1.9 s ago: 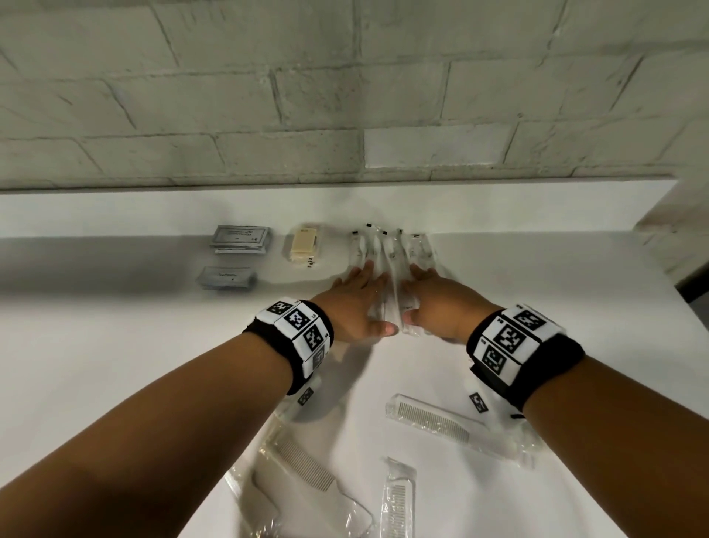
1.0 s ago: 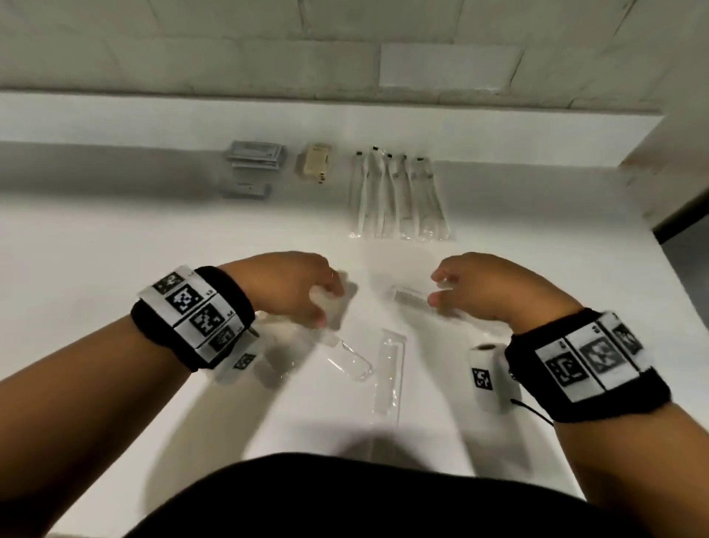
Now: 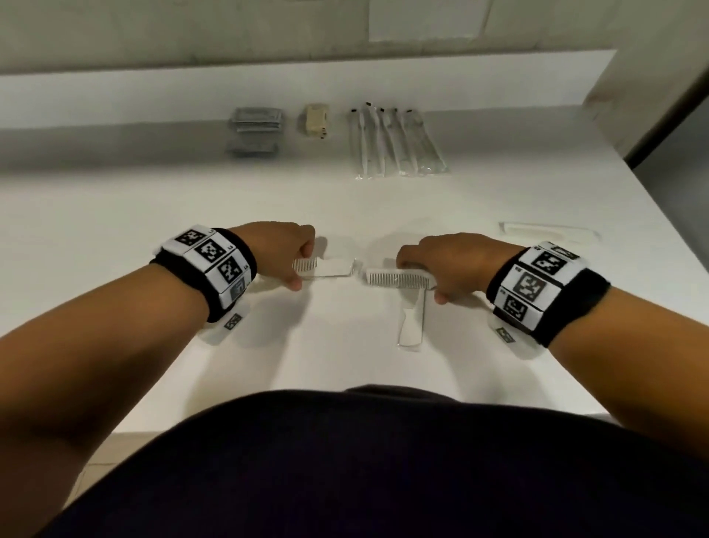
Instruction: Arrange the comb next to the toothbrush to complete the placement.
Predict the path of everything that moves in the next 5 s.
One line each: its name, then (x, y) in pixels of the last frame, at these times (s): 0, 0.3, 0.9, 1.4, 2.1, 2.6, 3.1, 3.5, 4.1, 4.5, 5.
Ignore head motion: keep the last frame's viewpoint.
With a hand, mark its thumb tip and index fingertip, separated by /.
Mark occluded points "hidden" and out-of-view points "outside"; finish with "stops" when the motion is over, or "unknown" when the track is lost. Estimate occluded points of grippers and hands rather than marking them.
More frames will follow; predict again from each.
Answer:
white comb in clear wrapper: (305, 267) (313, 268) (388, 261) (494, 211) (482, 130) (487, 133) (467, 153) (463, 153) (462, 154) (460, 151) hidden
white comb in clear wrapper: (408, 278) (401, 282) (529, 229) (566, 190) (528, 103) (530, 158) (509, 162) (491, 152) (491, 154) (488, 154) (497, 147)
white comb in clear wrapper: (412, 305) (399, 297) (525, 241) (573, 193) (579, 161) (579, 161) (579, 161) hidden hidden hidden (578, 153)
left hand: (300, 288)/(303, 257) (313, 287)/(302, 265) (386, 284)/(380, 255) (515, 190)/(492, 197) (498, 118)/(493, 134) (489, 121)/(488, 126) (473, 134)/(478, 128) (475, 155)/(464, 137) (479, 171)/(475, 130) (480, 165)/(473, 124) (506, 160)/(492, 157)
right hand: (442, 294)/(404, 268) (427, 301)/(413, 274) (544, 262)/(552, 229) (566, 204)/(570, 199) (531, 112)/(546, 116) (533, 151)/(535, 158) (536, 137)/(529, 133) (504, 161)/(500, 146) (503, 160)/(493, 139) (502, 161)/(495, 137) (560, 157)/(588, 151)

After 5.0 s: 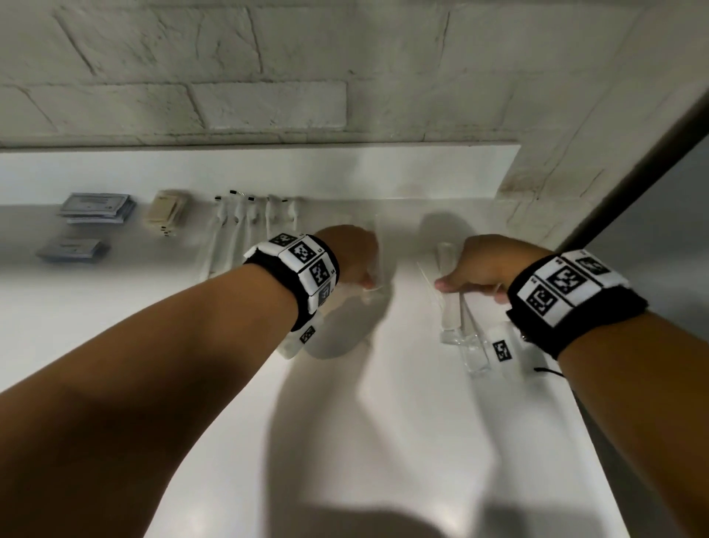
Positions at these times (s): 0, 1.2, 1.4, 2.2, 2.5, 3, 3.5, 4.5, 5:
white comb in clear wrapper: (449, 293) (416, 258) (415, 263) (405, 254) stops
white comb in clear wrapper: (463, 322) (463, 322) (463, 322) (419, 356) (409, 362) (393, 377) (407, 348) (438, 259) (435, 257)
left hand: (372, 284)/(365, 272) (371, 277)/(362, 267) (368, 278)/(360, 265) (375, 282)/(368, 250) (374, 280)/(368, 246) (373, 279)/(364, 252) (373, 283)/(362, 262) (400, 274)/(401, 246) (413, 271)/(406, 242)
right hand: (438, 287)/(471, 281) (426, 245)/(431, 237) (423, 276)/(405, 238) (408, 327)/(410, 297) (370, 337)/(395, 294) (371, 327)/(376, 296) (400, 300)/(404, 272) (441, 287)/(436, 254) (440, 283)/(436, 251)

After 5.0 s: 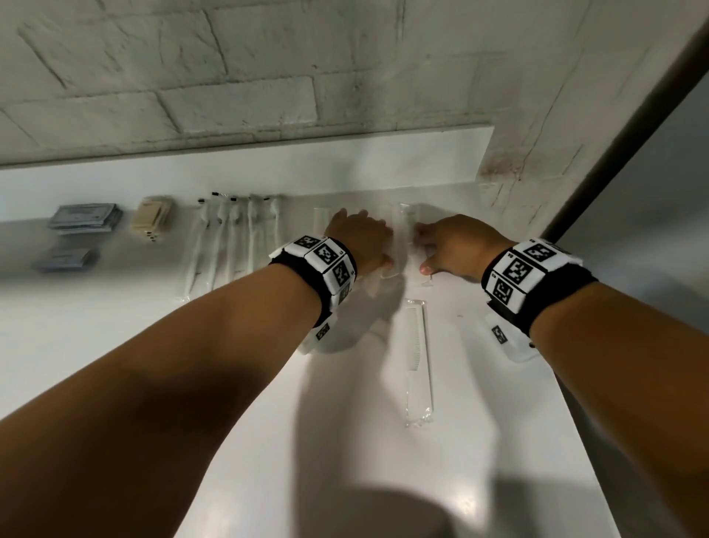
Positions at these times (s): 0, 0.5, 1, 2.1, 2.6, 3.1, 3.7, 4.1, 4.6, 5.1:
white comb in clear wrapper: hidden hidden hidden (354, 236) (354, 236) (354, 236) (354, 236) (354, 236) (319, 250) (321, 253)
white comb in clear wrapper: (387, 244) hidden hidden hidden hidden hidden hidden hidden (355, 245) (349, 251)
white comb in clear wrapper: (414, 244) (417, 241) (417, 241) (417, 241) (417, 241) (417, 241) (419, 239) (393, 254) stops
white comb in clear wrapper: (417, 362) (417, 362) (433, 329) (452, 243) (454, 241) (454, 240) (427, 229) stops
left hand: (394, 260)/(388, 231) (393, 250)/(384, 229) (377, 239)/(375, 222) (431, 270)/(418, 240) (432, 271)/(423, 235) (419, 246)/(418, 218) (402, 268)/(392, 238) (328, 264)/(328, 232) (322, 277)/(317, 249) (322, 276)/(319, 248)
right hand: (422, 270)/(418, 239) (392, 337)/(401, 282) (412, 298)/(428, 304) (463, 268)/(449, 221) (465, 263)/(446, 219) (466, 257)/(445, 214) (423, 269)/(417, 242) (375, 257)/(373, 243) (352, 272)/(359, 253) (350, 272)/(351, 251)

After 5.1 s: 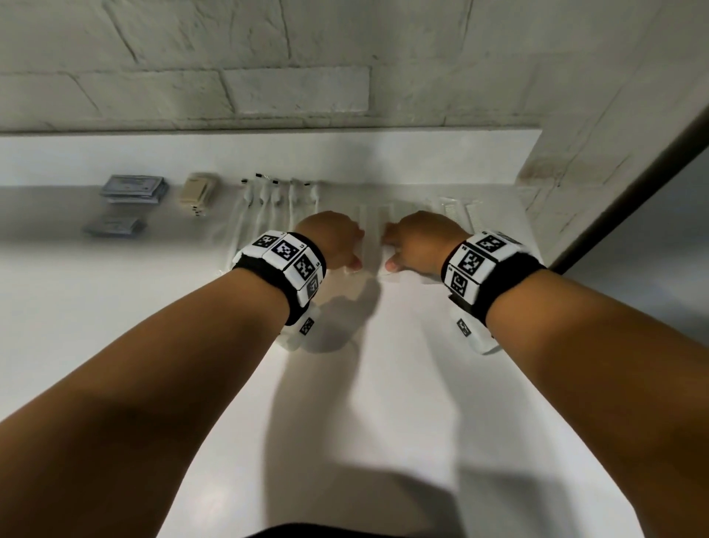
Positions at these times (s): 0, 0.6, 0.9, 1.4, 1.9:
white comb in clear wrapper: (364, 238) hidden hidden hidden (386, 229)
white comb in clear wrapper: (427, 245) (426, 246) (426, 244) (436, 234) (453, 234)
white comb in clear wrapper: (458, 222) (463, 229) (465, 232) (469, 238) (495, 240)
left hand: (360, 262)/(357, 235) (394, 264)/(391, 245) (394, 266)/(394, 241) (430, 257)/(422, 260) (452, 261)/(456, 260)
right hand: (387, 262)/(388, 242) (429, 258)/(420, 238) (432, 249)/(420, 233) (468, 254)/(456, 237) (495, 254)/(487, 232)

